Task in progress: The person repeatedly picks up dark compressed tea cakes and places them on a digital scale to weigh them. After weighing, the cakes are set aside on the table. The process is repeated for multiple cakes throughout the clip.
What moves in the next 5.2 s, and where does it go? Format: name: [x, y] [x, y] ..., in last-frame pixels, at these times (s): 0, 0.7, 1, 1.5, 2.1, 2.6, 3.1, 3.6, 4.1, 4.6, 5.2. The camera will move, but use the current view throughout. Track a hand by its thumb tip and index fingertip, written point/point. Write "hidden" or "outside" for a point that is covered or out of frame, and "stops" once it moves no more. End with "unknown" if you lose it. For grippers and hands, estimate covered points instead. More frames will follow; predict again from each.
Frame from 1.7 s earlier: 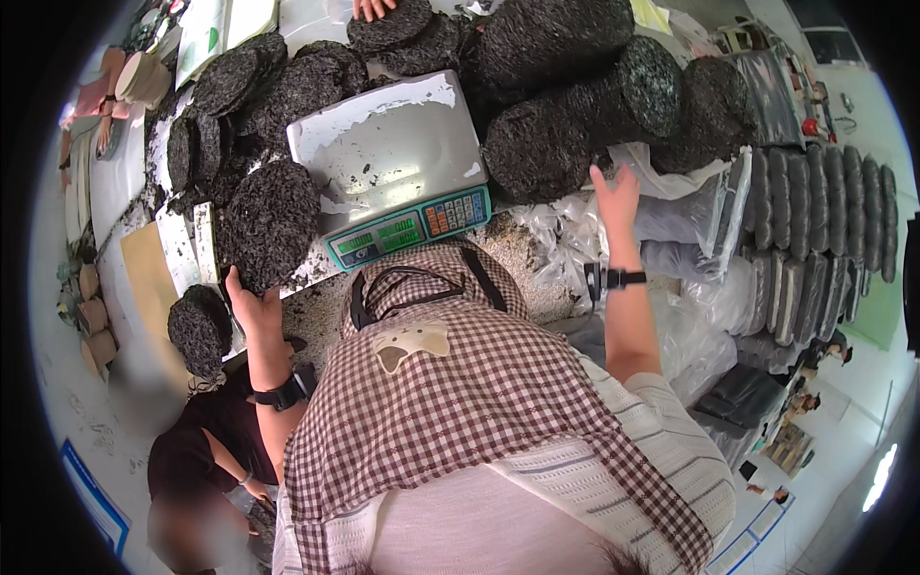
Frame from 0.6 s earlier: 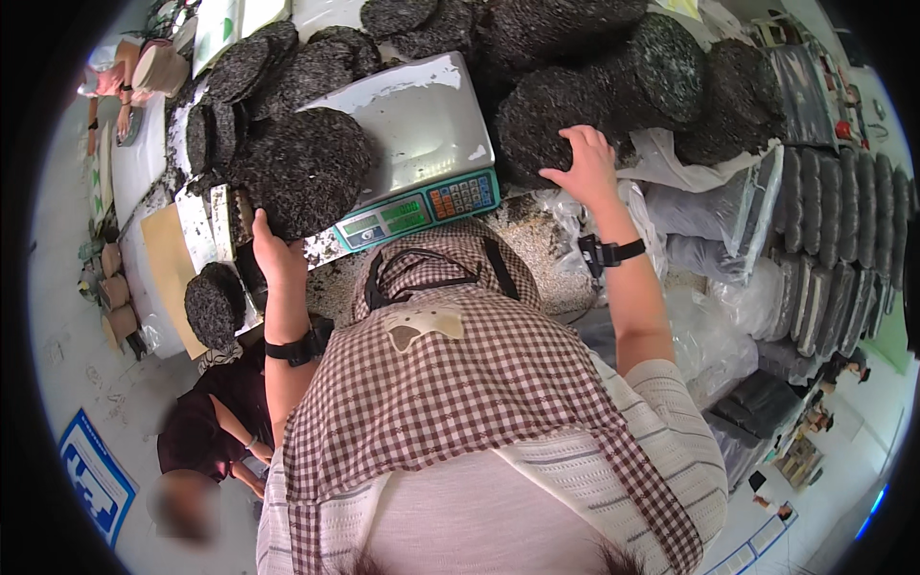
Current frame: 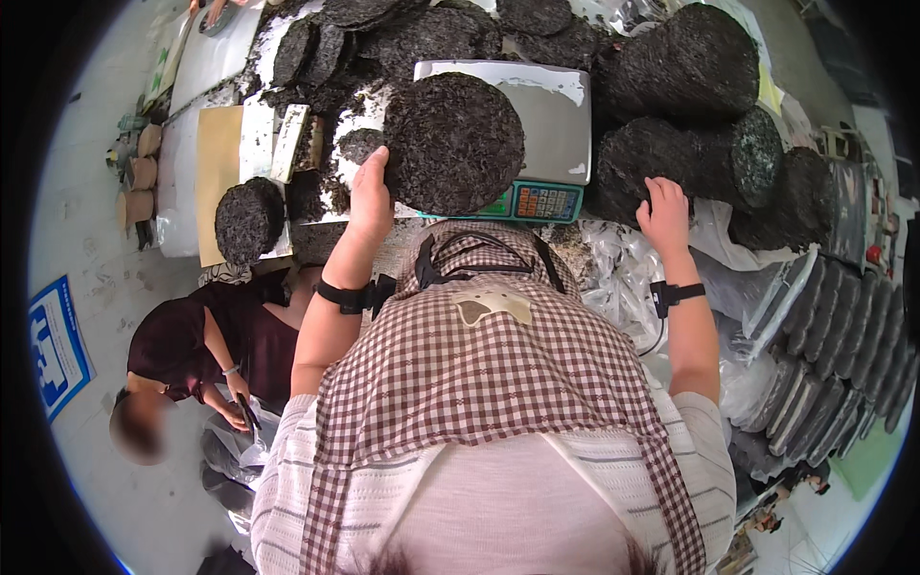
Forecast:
dark round tea cake: [453, 144] [448, 146] [448, 134] hidden hidden hidden hidden hidden hidden [480, 133] [480, 133]
dark round tea cake: [640, 170] [673, 147] [720, 143] [498, 130] [468, 119] [471, 129] [471, 129] [470, 127] [470, 124] [441, 118] [373, 125]
left hand: [375, 151]/[391, 149] [384, 145]/[397, 149] [383, 135]/[402, 135] [414, 133]/[433, 138] [483, 191]/[478, 185] [357, 235]/[355, 239] [322, 201]/[322, 202] [477, 118]/[460, 89] [437, 110]/[402, 88] [400, 124]/[399, 125] [337, 146]/[354, 138]
right hand: [644, 204]/[646, 181] [682, 191]/[686, 171] [726, 187]/[732, 175] [549, 135]/[573, 97] [504, 140]/[507, 113] [559, 170]/[564, 139] [575, 135]/[581, 124] [502, 115]/[520, 91] [491, 102]/[511, 89] [716, 153]/[758, 152] [725, 162]/[750, 151]

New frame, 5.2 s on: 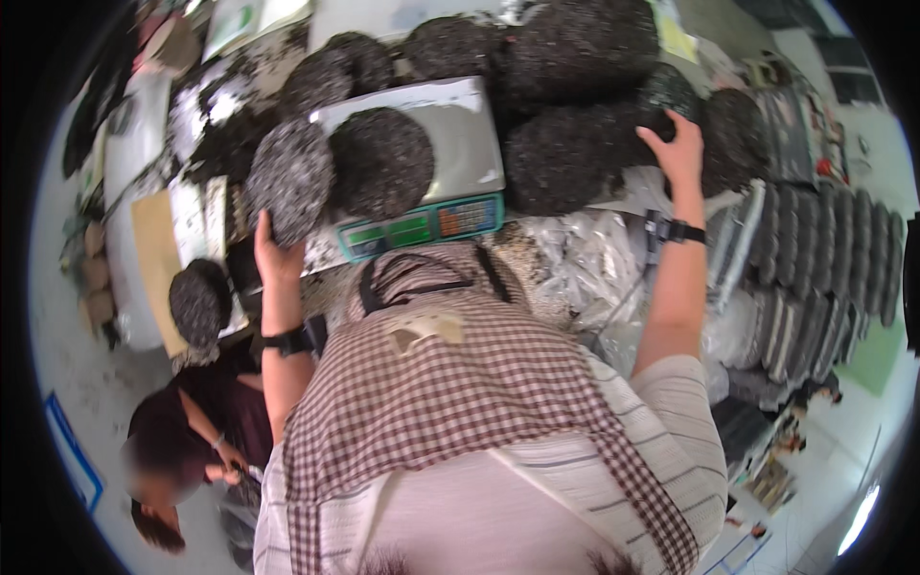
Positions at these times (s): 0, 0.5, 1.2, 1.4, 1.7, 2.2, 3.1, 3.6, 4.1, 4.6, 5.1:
dark round tea cake: [290, 181] [275, 196] [256, 184] [305, 147] [321, 156] [276, 170] [321, 177] [292, 157] hidden hidden hidden
greenish dark round tea cake: [668, 101] [769, 138] [393, 157] [393, 157] [397, 151] [409, 22] [415, 32] stops
dark round tea cake: hidden [669, 114] [669, 114] [669, 114] [669, 114] [669, 114] [706, 105] [469, 103] [415, 135] [405, 143] [398, 146]
left hand: [262, 210]/[277, 197] [248, 228]/[260, 215] [236, 216]/[248, 204] [276, 176]/[296, 165] [289, 180]/[308, 167] [254, 207]/[270, 191] [282, 202]/[298, 192] [298, 196]/[288, 184] [378, 218]/[364, 181] [300, 230]/[300, 229] [364, 174]/[337, 167]
right hand: [646, 128]/[670, 110] [742, 164]/[752, 158] [508, 135]/[512, 134] [452, 133]/[469, 132] [419, 129]/[434, 114] [451, 26]/[462, 36] [702, 131]/[712, 125] [514, 126]/[510, 110] [429, 162]/[428, 136] [515, 152]/[531, 133] [437, 128]/[463, 113]

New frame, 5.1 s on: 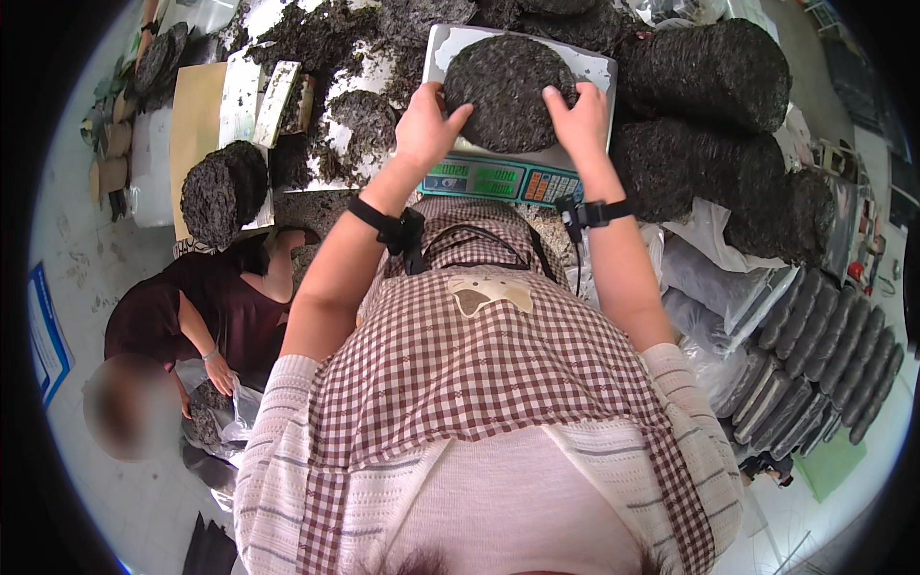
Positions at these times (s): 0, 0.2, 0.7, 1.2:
dark round tea cake: [509, 93] [498, 99] outside outside
left hand: [464, 109]/[435, 90] [451, 118]/[439, 109] [348, 160]/[358, 156] [414, 131]/[408, 112]
right hand: [553, 91]/[581, 87] [543, 97]/[551, 85] outside [408, 88]/[380, 112]

